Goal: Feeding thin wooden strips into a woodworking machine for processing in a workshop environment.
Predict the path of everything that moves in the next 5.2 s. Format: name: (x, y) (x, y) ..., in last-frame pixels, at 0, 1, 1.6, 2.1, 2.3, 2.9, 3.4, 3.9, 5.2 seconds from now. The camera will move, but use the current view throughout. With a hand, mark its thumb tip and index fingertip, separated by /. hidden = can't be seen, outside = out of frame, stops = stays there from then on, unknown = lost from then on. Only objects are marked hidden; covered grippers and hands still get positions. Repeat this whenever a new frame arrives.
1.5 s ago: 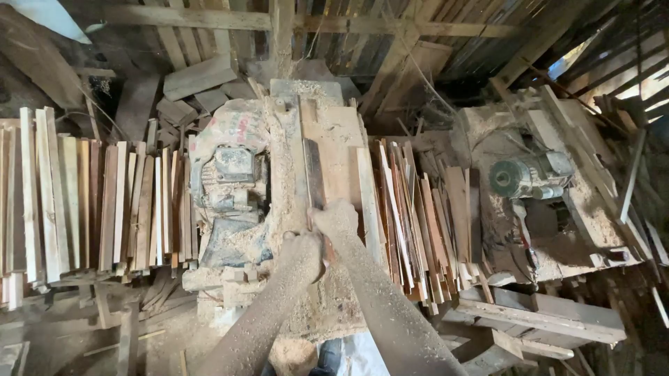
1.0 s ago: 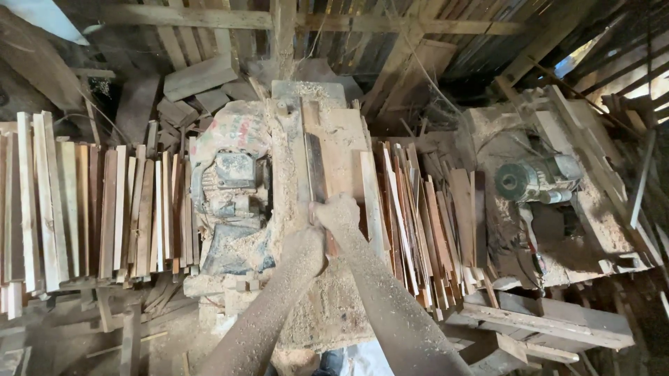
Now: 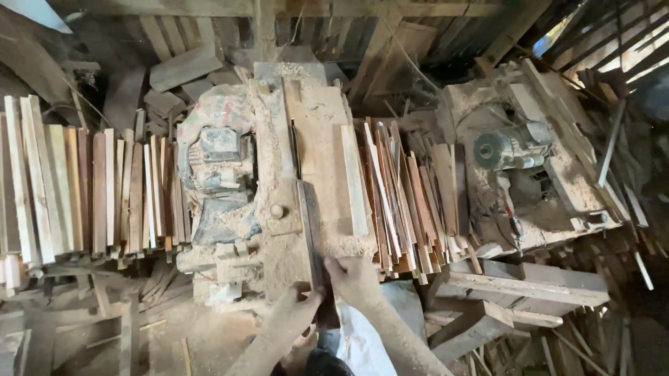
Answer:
orange-brown wooden strip with a dark side: (313, 245) (312, 230) (310, 215) (308, 200) (307, 196) (307, 187) (306, 177) (303, 169) (383, 180)
pale greenish wooden strip: (354, 180) (354, 180) (354, 180) (354, 180) (354, 180) (354, 180) (354, 180) (354, 180) (349, 216)
left hand: (321, 287)/(314, 289) (338, 323)/(308, 259) (332, 315)/(309, 252) (318, 295)/(308, 238) (312, 292)/(308, 232) (310, 266)/(308, 219) (306, 245)/(306, 207) (303, 236)/(302, 194) (370, 247)/(346, 238)
right hand: (324, 260)/(332, 268) (299, 231)/(311, 231) (297, 216)/(311, 211) (296, 201)/(307, 209) (296, 196)/(306, 202) (310, 203)/(307, 199) (299, 192)/(306, 188) (299, 185)/(307, 181) (388, 191)/(393, 185)

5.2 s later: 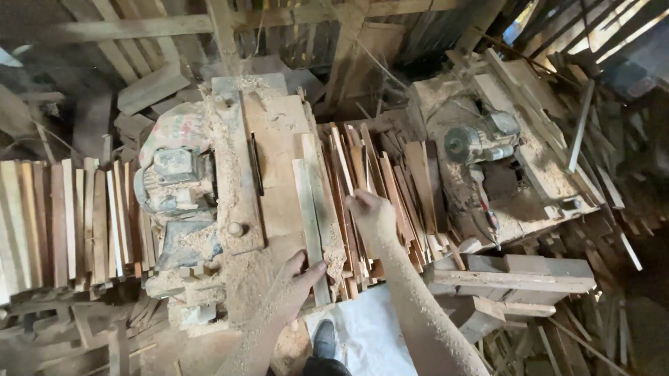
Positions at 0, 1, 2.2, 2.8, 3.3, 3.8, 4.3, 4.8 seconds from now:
pale greenish wooden strip: (310, 228) (298, 240) (294, 242) (275, 252) (272, 241) (266, 215) (264, 189) (271, 273)
left hand: (325, 261)/(305, 252) (291, 277)/(293, 276) (292, 279)/(289, 276) (294, 321)/(276, 300) (281, 328)/(272, 272) (271, 283)/(269, 242) (273, 243)/(265, 211) (275, 317)/(273, 329)
right hand: (346, 200)/(353, 192) (300, 224)/(303, 221) (296, 227)/(298, 224) (278, 245)/(285, 264) (273, 230)/(271, 247) (272, 234)/(274, 241) (267, 204)/(271, 201) (293, 280)/(275, 262)

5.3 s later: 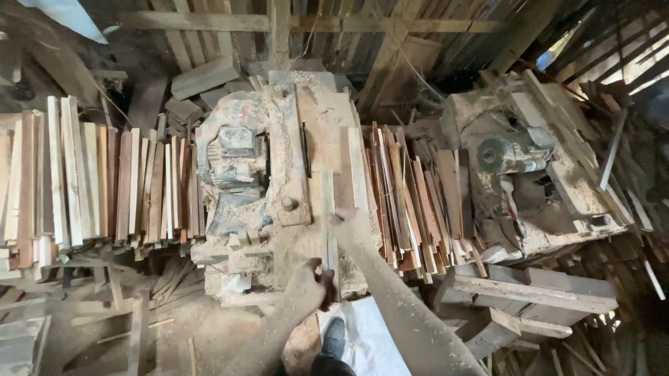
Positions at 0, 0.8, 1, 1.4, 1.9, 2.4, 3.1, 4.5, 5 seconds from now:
pale greenish wooden strip: (329, 230) (316, 218) (315, 206) (312, 183) (311, 180) (327, 229) (347, 188) (353, 178) (353, 178)
wooden strip with pale and dark brown faces: (358, 174) (358, 174) (358, 174) (358, 174) (358, 174) (358, 174) (358, 174) (322, 229) (317, 224)
left hand: (329, 271)/(328, 271) (315, 288)/(316, 239) (316, 268)/(315, 227) (315, 232)/(313, 201) (318, 231)/(313, 212) (335, 269)/(330, 265) (350, 223)/(344, 217) (308, 284)/(325, 270) (315, 289)/(317, 247)
right hand: (329, 217)/(325, 216) (317, 204)/(315, 202) (318, 212)/(316, 212) (310, 199)/(311, 196) (315, 197)/(314, 197) (331, 247)/(342, 256) (378, 211)/(376, 214) (325, 223)/(325, 218) (319, 213)/(315, 212)

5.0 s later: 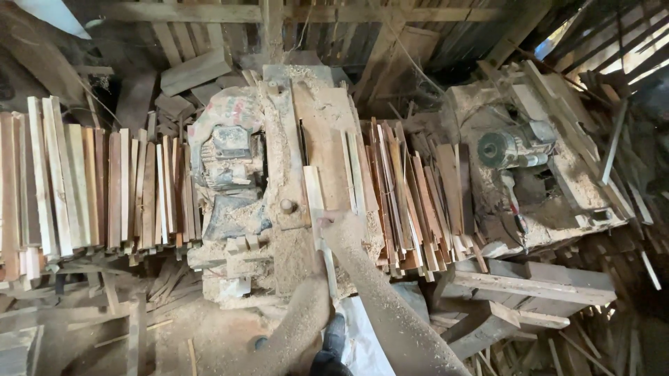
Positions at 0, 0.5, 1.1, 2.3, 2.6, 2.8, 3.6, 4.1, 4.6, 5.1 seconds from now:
wooden strip with pale and dark brown faces: (318, 227) (317, 204) (310, 175) (326, 236) (320, 233) (318, 228) (309, 188) (310, 186) (309, 173) (318, 239)
left hand: (318, 295)/(319, 252) (317, 267)/(317, 230) (322, 233)/(309, 197) (329, 278)/(322, 272) (341, 304)/(318, 275) (333, 312)/(315, 256) (323, 245)/(310, 208) (325, 245)/(312, 208) (317, 217)/(309, 190) (329, 292)/(324, 283)
right hand: (320, 217)/(315, 215) (320, 223)/(318, 229) (311, 192)/(311, 189) (325, 219)/(330, 216) (319, 217)/(321, 232) (318, 212)/(318, 212) (310, 204)/(313, 202) (314, 208)/(316, 205) (309, 192)/(311, 189) (332, 270)/(345, 288)

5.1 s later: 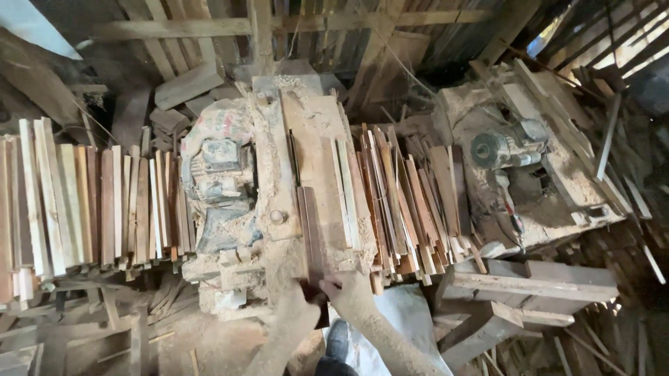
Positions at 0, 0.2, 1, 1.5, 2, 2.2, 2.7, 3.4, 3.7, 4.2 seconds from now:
orange-brown wooden strip with a dark side: (361, 190) (361, 190) (284, 205) (88, 217) (105, 188) (107, 192) (108, 198) hidden hidden hidden
pale greenish wooden strip: (345, 191) (345, 191) (290, 185) (112, 206) hidden hidden hidden hidden hidden hidden
wooden strip with pale and dark brown faces: (311, 249) (316, 252) (267, 214) (53, 226) (58, 199) (64, 199) hidden hidden hidden hidden
left hand: (321, 302)/(316, 293) (332, 295)/(318, 282) (286, 266)/(291, 250) (86, 267)/(86, 259) (82, 234)/(61, 224) (88, 242)/(78, 238) (93, 248)/(86, 242) (231, 247)/(243, 240) (354, 225)/(349, 214) (421, 225)/(409, 215)
right hand: (325, 279)/(338, 298) (335, 237)/(340, 230) (285, 271)/(291, 249) (82, 271)/(104, 253) (103, 229)/(117, 226) (116, 235)/(120, 230) (119, 232)/(123, 216) (243, 238)/(236, 223) (359, 218)/(361, 204) (412, 224)/(420, 218)

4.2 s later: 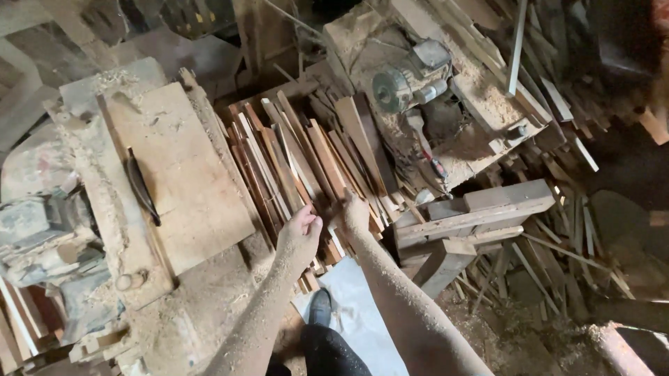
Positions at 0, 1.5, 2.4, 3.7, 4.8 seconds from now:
flat reddish-tan wooden slat: (329, 164) (346, 169) (330, 146) (275, 180) (303, 173)
left hand: (322, 220)/(312, 208) (338, 203)/(330, 198) (359, 188)/(348, 194) (258, 248)/(276, 239) (325, 239)/(312, 218)
right hand: (333, 203)/(341, 191) (361, 189)/(358, 193) (356, 196)/(346, 208) (267, 203)/(271, 201) (301, 192)/(311, 190)

